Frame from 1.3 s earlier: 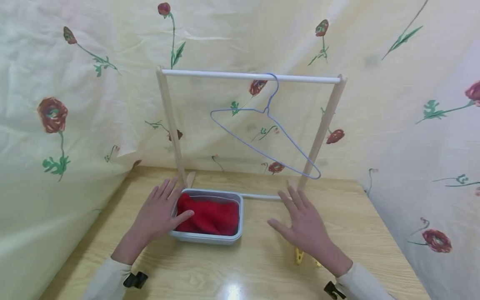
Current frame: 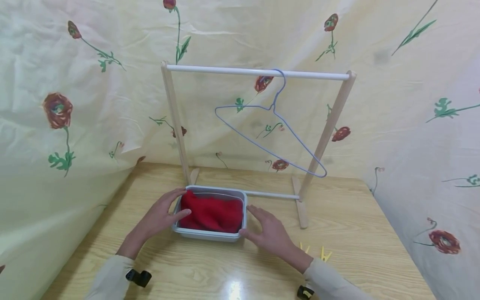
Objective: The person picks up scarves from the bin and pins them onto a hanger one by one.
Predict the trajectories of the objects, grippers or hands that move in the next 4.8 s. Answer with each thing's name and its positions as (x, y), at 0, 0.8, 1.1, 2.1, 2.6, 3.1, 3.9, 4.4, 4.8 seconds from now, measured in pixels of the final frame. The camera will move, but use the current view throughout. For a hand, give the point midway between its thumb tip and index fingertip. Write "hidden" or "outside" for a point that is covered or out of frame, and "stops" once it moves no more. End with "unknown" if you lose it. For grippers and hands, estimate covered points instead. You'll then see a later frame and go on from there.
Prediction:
left hand: (196, 201) (196, 201) (196, 201) (191, 195) (197, 195) (195, 194) (201, 205) (208, 211) (206, 217)

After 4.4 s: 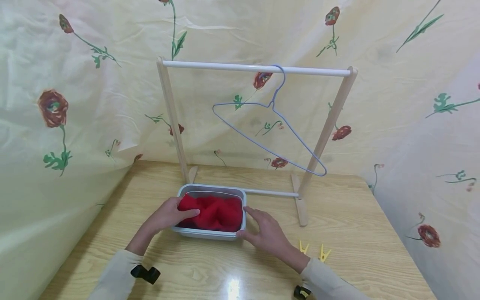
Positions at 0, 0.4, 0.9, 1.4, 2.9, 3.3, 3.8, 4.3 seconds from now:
red scarf: (211, 212) (212, 213) (215, 213) (212, 212) (207, 207) (205, 203) (202, 199) (202, 193)
left hand: (206, 210) (204, 216) (213, 219) (208, 212) (205, 192) (205, 186) (202, 179) (199, 170)
right hand: (248, 220) (248, 220) (248, 220) (247, 220) (248, 220) (251, 215) (257, 202) (264, 186)

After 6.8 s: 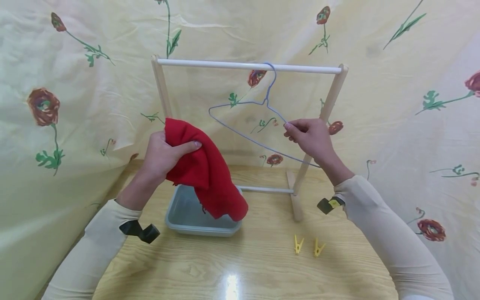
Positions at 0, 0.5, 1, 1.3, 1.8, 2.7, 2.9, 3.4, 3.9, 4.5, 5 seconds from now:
red scarf: (204, 169) (203, 167) (204, 166) (208, 169) (212, 167) (220, 165) (223, 164) (229, 153) (235, 152) (234, 166) (234, 172)
blue wire hanger: (265, 121) (269, 110) (269, 109) (264, 121) (254, 139) (248, 156) (246, 160) (241, 167) (238, 171) (240, 165) (241, 159)
left hand: (201, 139) (201, 137) (203, 136) (208, 137) (212, 137) (219, 135) (222, 131) (229, 118) (237, 116) (241, 138) (239, 147)
right hand: (293, 126) (299, 115) (302, 117) (299, 129) (290, 145) (282, 160) (280, 163) (279, 166) (275, 169) stops

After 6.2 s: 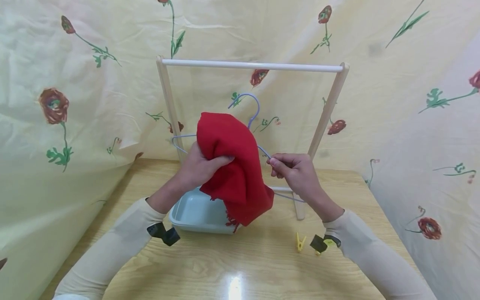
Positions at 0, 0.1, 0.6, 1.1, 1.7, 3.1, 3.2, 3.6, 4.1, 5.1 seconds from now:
red scarf: (235, 169) (235, 168) (233, 168) (233, 166) (231, 162) (239, 183) (239, 189) (237, 185) (235, 184) (230, 189)
blue wire hanger: (244, 152) (244, 152) (243, 152) (244, 147) (248, 141) (241, 147) stops
left hand: (240, 151) (239, 149) (222, 127) (231, 134) (227, 140) (229, 153) (228, 152) (227, 148) (224, 149) (216, 153)
right hand: (277, 162) (276, 162) (275, 163) (277, 159) (280, 151) (277, 155) (277, 157) stops

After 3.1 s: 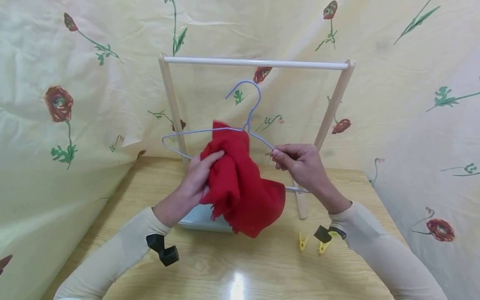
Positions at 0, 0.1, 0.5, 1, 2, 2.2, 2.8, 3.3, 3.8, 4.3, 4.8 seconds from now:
red scarf: (241, 182) (241, 188) (239, 185) (237, 183) (232, 188) (234, 187) (240, 187) (241, 188) (239, 191) (236, 192) (234, 197)
blue wire hanger: (243, 146) (243, 147) (243, 148) (244, 148) (244, 148) (246, 144) (248, 135) (247, 136) (244, 138) (241, 139) (236, 141)
left hand: (231, 152) (230, 150) (229, 147) (226, 148) (218, 152) (216, 155) (213, 158) (218, 163) (267, 176) (276, 183) (277, 172)
right hand: (280, 155) (280, 156) (281, 158) (283, 159) (282, 158) (284, 154) (287, 144) (287, 144) (283, 146) (281, 147) (276, 149)

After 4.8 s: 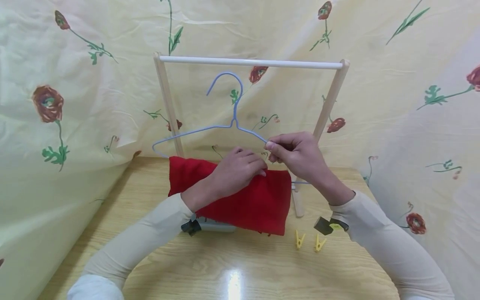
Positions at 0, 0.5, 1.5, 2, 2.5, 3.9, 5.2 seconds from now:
red scarf: (232, 197) (233, 192) (238, 189) (241, 190) (241, 191) (236, 196) (236, 198)
left hand: (274, 171) (275, 171) (270, 167) (269, 174) (252, 177) (289, 188) (287, 177)

